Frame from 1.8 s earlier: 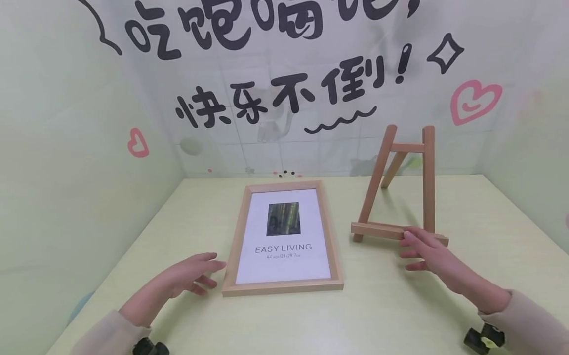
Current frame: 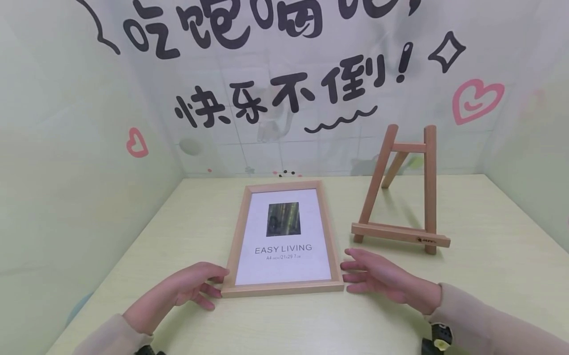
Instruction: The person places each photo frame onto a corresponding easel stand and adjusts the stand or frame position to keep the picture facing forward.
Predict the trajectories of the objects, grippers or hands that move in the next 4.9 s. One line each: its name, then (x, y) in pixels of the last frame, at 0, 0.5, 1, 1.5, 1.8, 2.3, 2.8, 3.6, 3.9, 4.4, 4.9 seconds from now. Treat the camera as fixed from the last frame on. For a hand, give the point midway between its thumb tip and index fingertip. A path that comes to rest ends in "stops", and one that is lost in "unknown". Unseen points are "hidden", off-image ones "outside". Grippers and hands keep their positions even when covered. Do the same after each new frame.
wooden photo frame with EASY LIVING print: (284, 235) (284, 235) (284, 235) (283, 235) (284, 234) (284, 235) (284, 235) (286, 234) (286, 228) (285, 216) (286, 202)
left hand: (221, 277) (222, 280) (223, 280) (220, 274) (222, 272) (222, 271) (222, 271) (225, 271) (225, 268) (225, 262) (226, 253)
right hand: (339, 251) (338, 254) (336, 261) (333, 262) (333, 262) (332, 261) (332, 260) (332, 260) (333, 256) (335, 250) (336, 243)

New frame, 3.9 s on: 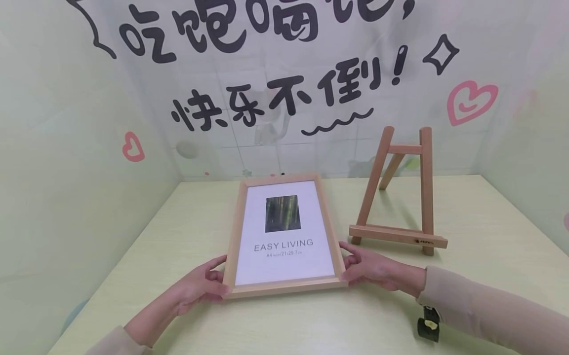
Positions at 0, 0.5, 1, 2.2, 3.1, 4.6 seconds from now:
wooden photo frame with EASY LIVING print: (284, 231) (283, 218) (283, 204) (301, 162) (323, 144) (357, 144)
left hand: (222, 272) (222, 266) (223, 257) (240, 224) (260, 207) (289, 202)
right hand: (331, 258) (333, 253) (334, 245) (353, 216) (372, 204) (402, 206)

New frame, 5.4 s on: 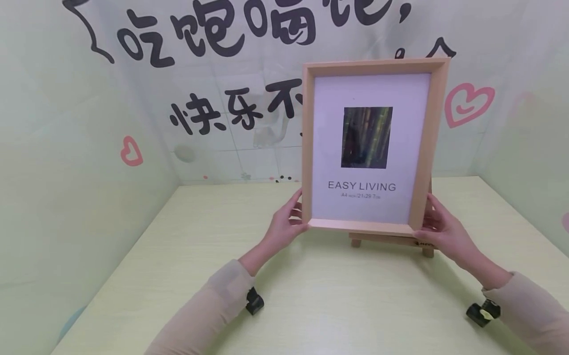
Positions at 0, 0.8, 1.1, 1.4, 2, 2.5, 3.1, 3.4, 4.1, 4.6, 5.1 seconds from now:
wooden photo frame with EASY LIVING print: (366, 150) (376, 153) (380, 153) (385, 153) (395, 151) (401, 152) stops
left hand: (298, 206) (308, 206) (311, 207) (315, 206) (322, 204) (328, 204) stops
right hand: (410, 209) (421, 212) (424, 214) (430, 214) (439, 213) (443, 213) (446, 215) stops

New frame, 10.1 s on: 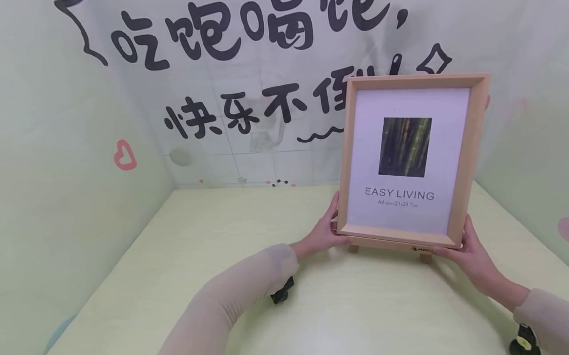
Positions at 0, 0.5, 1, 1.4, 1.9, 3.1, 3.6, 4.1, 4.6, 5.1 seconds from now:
wooden photo frame with EASY LIVING print: (404, 161) (404, 161) (403, 160) (404, 161) (404, 161) (393, 158) (384, 157) (372, 156) (362, 155) (352, 153)
small wooden easel stand: (390, 246) (390, 246) (391, 245) (390, 246) (390, 246) (382, 242) (374, 238) (364, 236) (356, 234) (348, 233)
left hand: (337, 214) (337, 213) (337, 212) (339, 212) (339, 213) (331, 210) (323, 209) (314, 208) (305, 207) (297, 206)
right hand: (435, 226) (437, 226) (438, 226) (437, 228) (438, 230) (427, 224) (418, 220) (406, 217) (396, 214) (387, 211)

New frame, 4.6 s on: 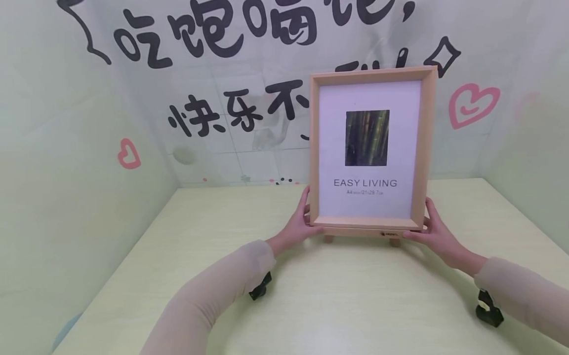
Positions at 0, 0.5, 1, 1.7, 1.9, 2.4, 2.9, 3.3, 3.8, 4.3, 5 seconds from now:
wooden photo frame with EASY LIVING print: (367, 152) (357, 150) (349, 150) (338, 149) (335, 149) (329, 151) (324, 151) (319, 152) stops
small wooden easel stand: (361, 233) (354, 232) (347, 231) (339, 230) (335, 230) (330, 229) (325, 230) (323, 231) (319, 232) stops
left hand: (309, 206) (301, 205) (295, 204) (286, 205) (283, 205) (277, 206) (272, 207) (268, 208) stops
right hand: (403, 212) (393, 209) (383, 208) (375, 207) (372, 207) (364, 207) (358, 208) (355, 208) (353, 209) stops

